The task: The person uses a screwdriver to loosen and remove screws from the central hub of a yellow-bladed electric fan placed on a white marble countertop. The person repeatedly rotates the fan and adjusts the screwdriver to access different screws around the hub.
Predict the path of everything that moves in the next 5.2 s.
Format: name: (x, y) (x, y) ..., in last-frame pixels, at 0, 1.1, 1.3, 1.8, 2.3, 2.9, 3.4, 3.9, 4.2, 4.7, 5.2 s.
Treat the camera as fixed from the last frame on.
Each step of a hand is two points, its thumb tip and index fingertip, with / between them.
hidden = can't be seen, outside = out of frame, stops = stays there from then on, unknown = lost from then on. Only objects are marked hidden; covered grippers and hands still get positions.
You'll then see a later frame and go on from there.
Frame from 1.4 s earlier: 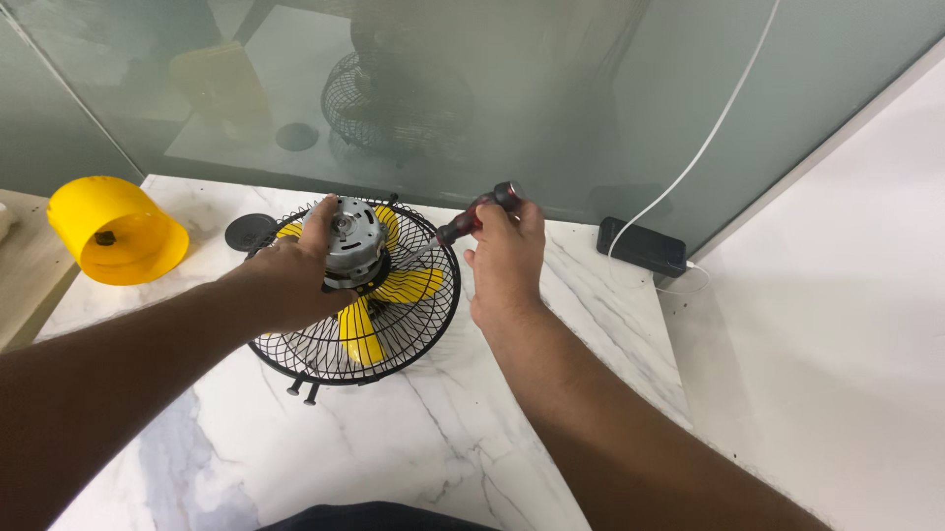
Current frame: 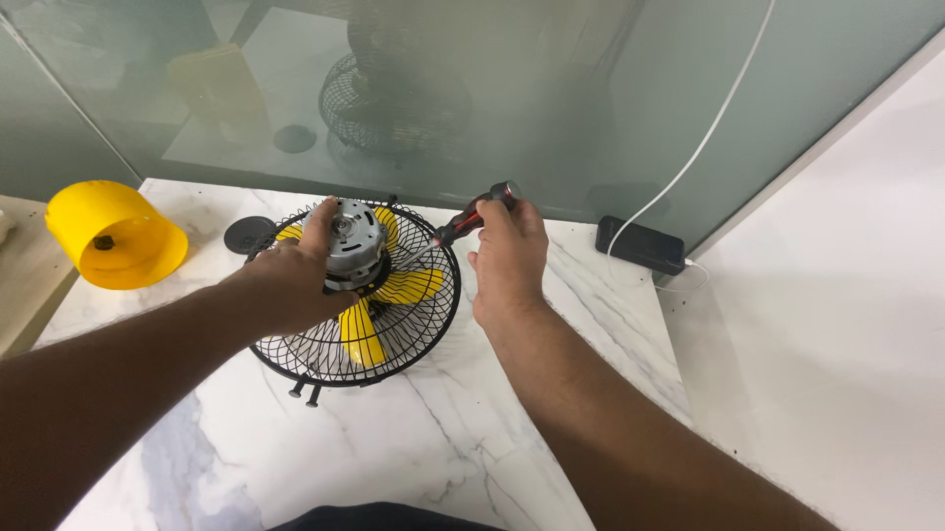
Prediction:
right hand: (484, 202)/(487, 198) (476, 204)/(500, 206) (476, 202)/(495, 197) (481, 201)/(500, 191) (489, 207)/(506, 192) (483, 204)/(495, 197) (486, 211)/(518, 205) (490, 208)/(512, 188) (496, 212)/(511, 187) (486, 204)/(507, 205) (479, 205)/(515, 206)

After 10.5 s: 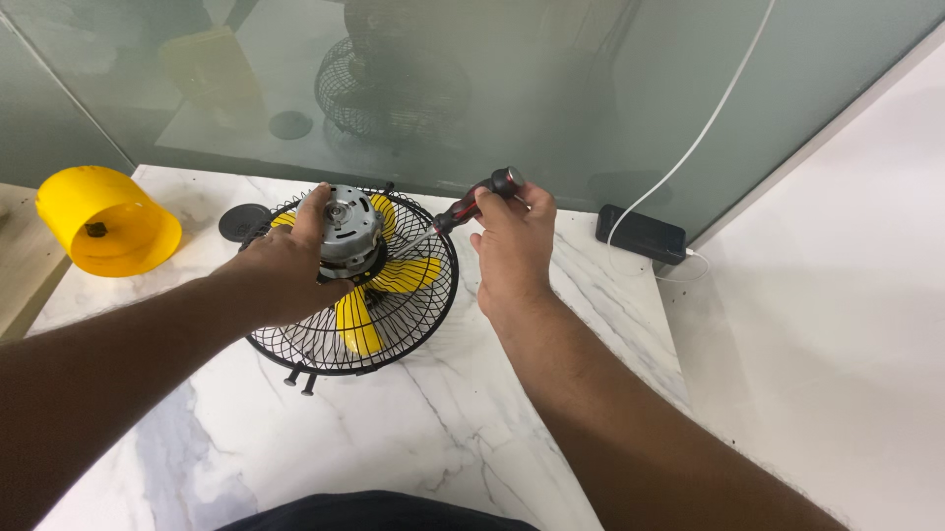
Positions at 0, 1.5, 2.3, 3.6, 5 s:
red and black screwdriver: (461, 211) (464, 215) (465, 227) (467, 233) (473, 241)
right hand: (483, 190)/(509, 182) (485, 189)/(508, 191) (479, 199)/(510, 197) (487, 201)/(509, 199) (487, 221)/(496, 227)

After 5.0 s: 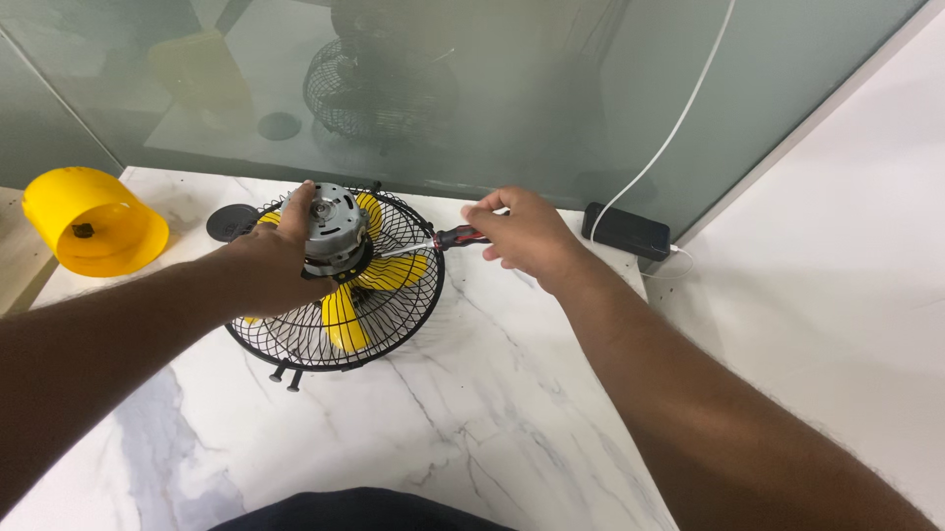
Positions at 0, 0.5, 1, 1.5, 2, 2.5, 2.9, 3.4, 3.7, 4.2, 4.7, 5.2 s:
red and black screwdriver: (461, 236) (452, 230) (446, 229) (447, 231) (448, 233) (445, 241) (444, 241) (443, 239) (445, 253) (441, 207) (439, 215) (433, 226)
right hand: (474, 217)/(483, 223) (454, 214)/(455, 196) (457, 216)/(448, 180) (449, 221)/(449, 200) (460, 185)/(454, 190) (444, 229)/(454, 234) (432, 218)/(451, 220) (439, 245)/(452, 226) (438, 229)/(474, 270) (443, 211)/(459, 174) (433, 213)/(450, 167) (434, 200)/(458, 203)

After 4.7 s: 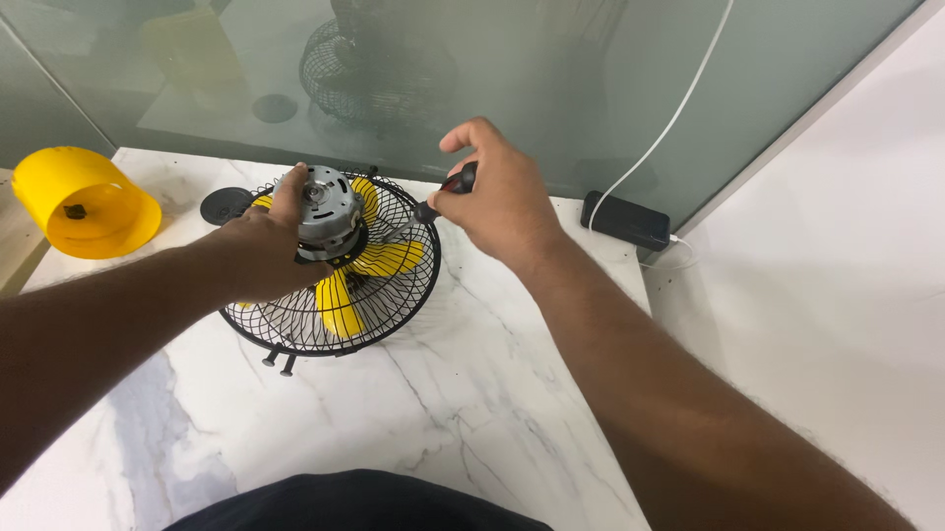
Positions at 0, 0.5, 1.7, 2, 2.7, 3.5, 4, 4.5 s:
red and black screwdriver: (437, 201) (430, 212) (424, 212) (424, 215) (429, 197) (420, 197) (417, 194) (405, 210)
right hand: (431, 199)/(449, 151) (432, 185)/(456, 190) (423, 196)/(441, 172) (423, 204)/(427, 170) (446, 176)/(448, 155) (429, 195)/(441, 153) (414, 173)/(436, 151) (406, 202)/(422, 181)

